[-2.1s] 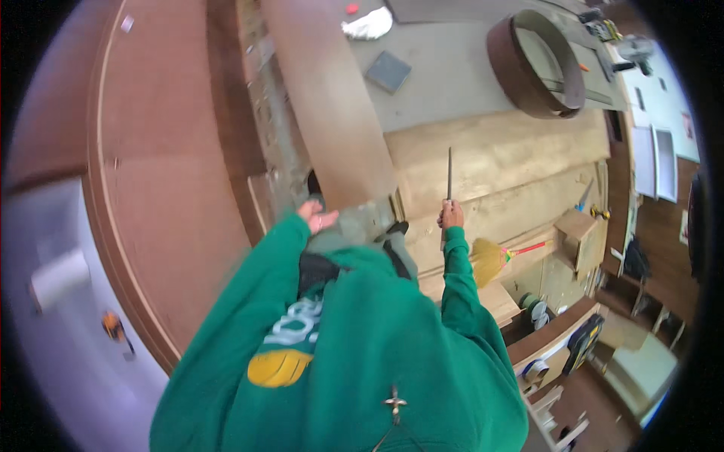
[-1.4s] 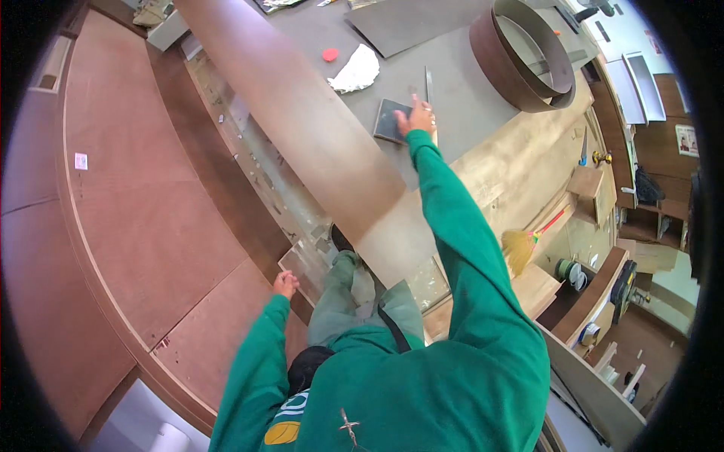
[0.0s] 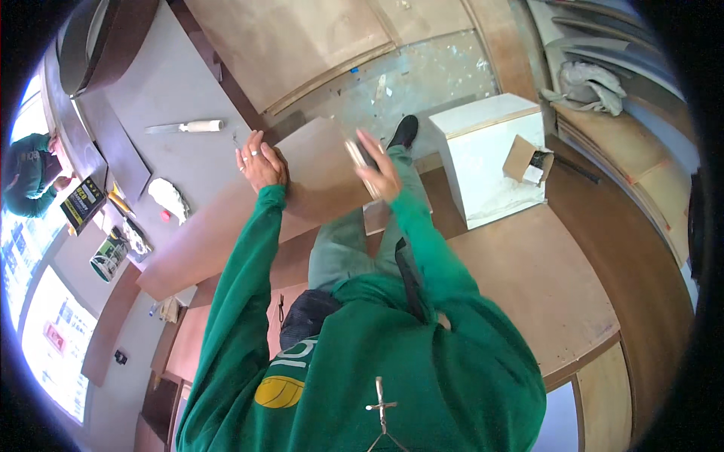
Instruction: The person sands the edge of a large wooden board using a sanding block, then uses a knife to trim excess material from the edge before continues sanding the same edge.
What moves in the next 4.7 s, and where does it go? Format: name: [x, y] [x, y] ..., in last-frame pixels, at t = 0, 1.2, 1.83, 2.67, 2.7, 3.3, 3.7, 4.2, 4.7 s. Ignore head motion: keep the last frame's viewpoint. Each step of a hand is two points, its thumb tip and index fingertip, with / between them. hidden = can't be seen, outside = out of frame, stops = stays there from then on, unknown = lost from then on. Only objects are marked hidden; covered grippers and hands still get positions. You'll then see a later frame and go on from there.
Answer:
long brown wooden board: [255, 209] [247, 201] [252, 196] [247, 200] stops
dark gray sanding block: [364, 162] [370, 178] [358, 154] [367, 167] [359, 154] [324, 107] [330, 101] stops
right hand: [358, 172]/[360, 134] [367, 192]/[368, 154] [357, 169]/[356, 130] [362, 177]/[359, 138] [359, 170]/[356, 131] [330, 125]/[327, 88] [336, 123]/[334, 93] [332, 122]/[330, 89] [330, 115]/[329, 85]

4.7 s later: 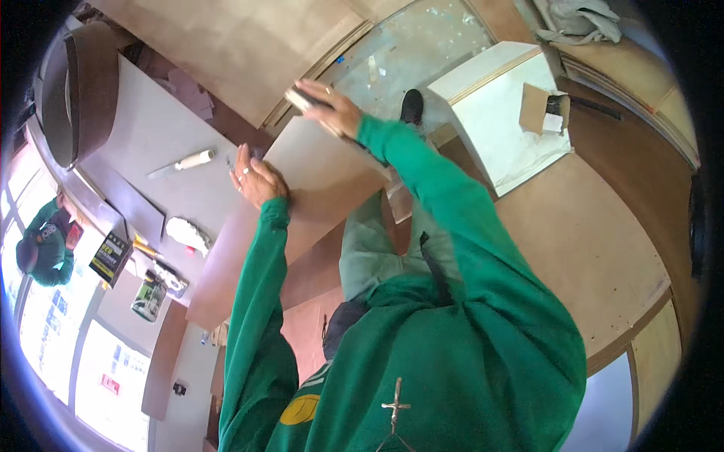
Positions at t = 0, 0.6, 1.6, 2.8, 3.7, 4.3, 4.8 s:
long brown wooden board: [253, 221] [252, 232] [244, 251] [256, 232] [244, 272] [241, 275] [232, 290]
dark gray sanding block: [308, 102] [363, 152] [165, 158] [175, 149] stops
left hand: [255, 158]/[246, 143] [251, 166]/[240, 153] [255, 169]/[243, 157] [251, 161]/[243, 148] [254, 157]/[240, 149] [282, 277]/[278, 276] [270, 284]/[271, 282]
right hand: [310, 117]/[301, 87] [363, 171]/[351, 134] [173, 177]/[150, 156] [342, 107]/[346, 72] [443, 178]/[450, 153] [336, 36]/[331, 8] [250, 241]/[229, 230]

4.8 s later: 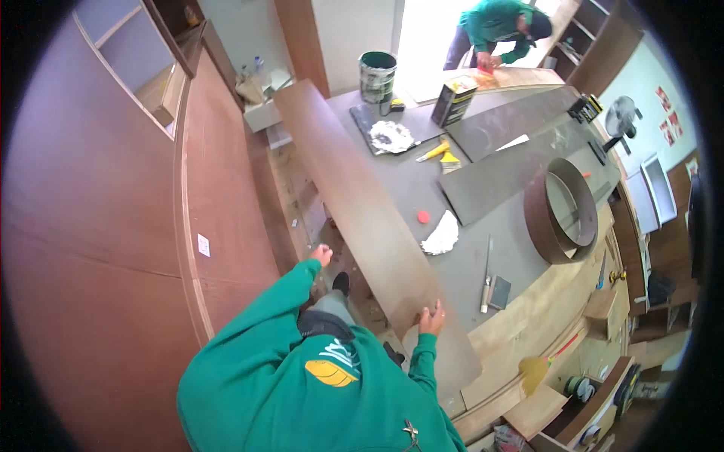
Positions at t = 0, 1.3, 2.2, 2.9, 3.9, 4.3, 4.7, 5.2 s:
long brown wooden board: [371, 232] [362, 214] [354, 195] [357, 195] [355, 197] [338, 196] [348, 192] [348, 191]
left hand: [332, 250]/[327, 246] [301, 217]/[301, 220] [283, 189]/[285, 191] [282, 196]/[282, 200] [291, 210]/[291, 213] [307, 181]/[305, 197] [322, 197]/[325, 220] [320, 197]/[320, 215]
right hand: [425, 305]/[440, 295] [412, 278]/[422, 268] [406, 252]/[416, 248] [411, 253]/[420, 246] [406, 236]/[417, 228] [372, 207]/[389, 201] [375, 218]/[396, 217] [375, 217]/[392, 223]

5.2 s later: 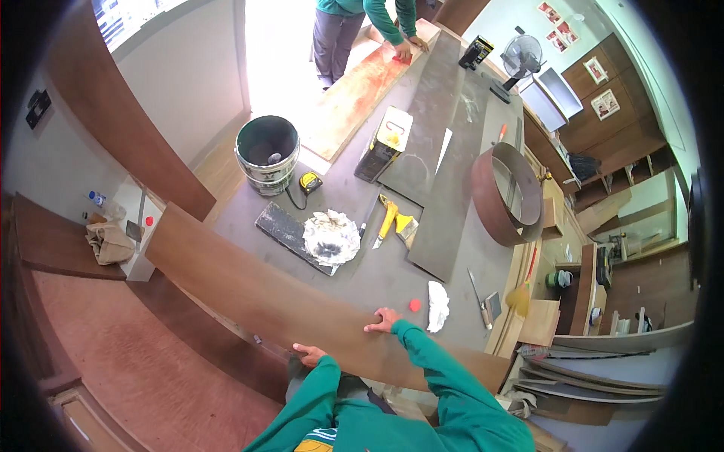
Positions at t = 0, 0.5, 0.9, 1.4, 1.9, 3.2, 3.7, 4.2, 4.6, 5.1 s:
long brown wooden board: [311, 316] [311, 328] [319, 345] [329, 334] [386, 322] [453, 338] [431, 357] [423, 351] [401, 358] [378, 362]
left hand: [293, 345]/[301, 352] [280, 348]/[298, 339] [261, 345]/[283, 337] [295, 363]/[306, 324] [445, 426]/[427, 361] [515, 441]/[482, 415] [511, 406]/[485, 388] [489, 350]/[467, 328] [454, 346]/[432, 326] [417, 345]/[397, 326]
right hand: [364, 332]/[375, 316] [356, 330]/[371, 322] [352, 349]/[370, 337] [406, 389]/[423, 367] [462, 407]/[473, 395] [449, 410]/[440, 388] [408, 403]/[400, 385] [411, 393]/[397, 382] [384, 385]/[358, 378] [348, 374]/[327, 366]

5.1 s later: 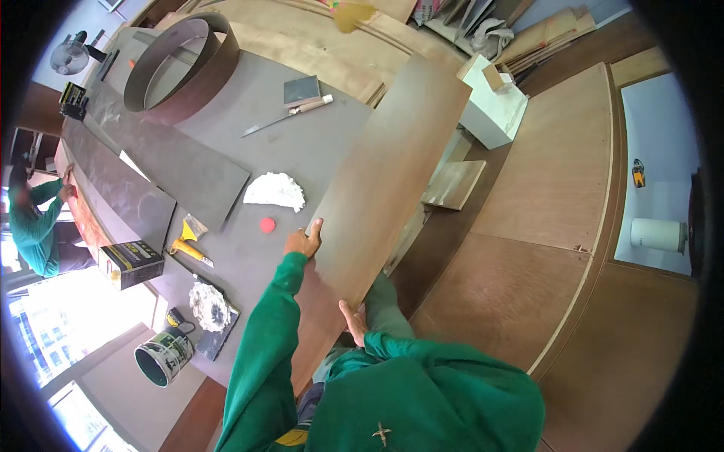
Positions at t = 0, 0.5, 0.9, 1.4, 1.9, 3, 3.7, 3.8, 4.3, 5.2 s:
long brown wooden board: [353, 243] [338, 267] [344, 269] [310, 302] [313, 314] [333, 280] [353, 249] stops
knife-like file with wooden handle: [290, 114] [290, 114] [290, 114] [290, 114] [290, 114] [290, 114] [290, 114] [286, 111] [291, 131] [407, 67]
left hand: [320, 221]/[301, 231] [317, 233]/[305, 244] [321, 232]/[309, 244] [327, 232]/[305, 226] [268, 394]/[269, 400] [271, 387]/[281, 380] [342, 374]/[354, 372] [364, 370]/[374, 368] [335, 339]/[332, 338] [372, 137]/[367, 135]
right hand: [344, 303]/[342, 307] [337, 306]/[338, 304] [342, 303]/[339, 302] [346, 298]/[338, 301] [333, 303]/[334, 303] [340, 319]/[352, 318] [303, 123]/[298, 118] [301, 119]/[297, 112] [309, 143]/[310, 138] [408, 88]/[409, 94]

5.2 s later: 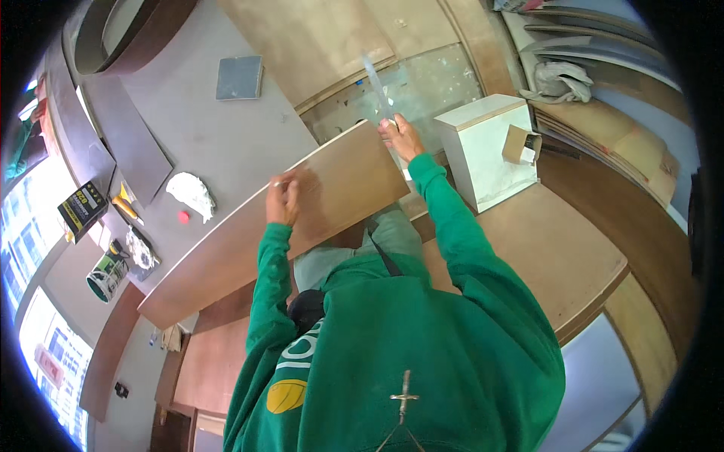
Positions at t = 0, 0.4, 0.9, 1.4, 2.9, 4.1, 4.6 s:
knife-like file with wooden handle: [386, 113] [392, 124] [388, 127] [387, 128] stops
left hand: [292, 183]/[291, 174] [347, 101]/[344, 89] [348, 92]/[357, 103] [349, 94]/[361, 106] [366, 90]/[365, 90] stops
right hand: [384, 122]/[384, 124] [403, 139]/[399, 130] [402, 146]/[395, 125] [402, 145]/[394, 127] [391, 152]/[389, 126] stops

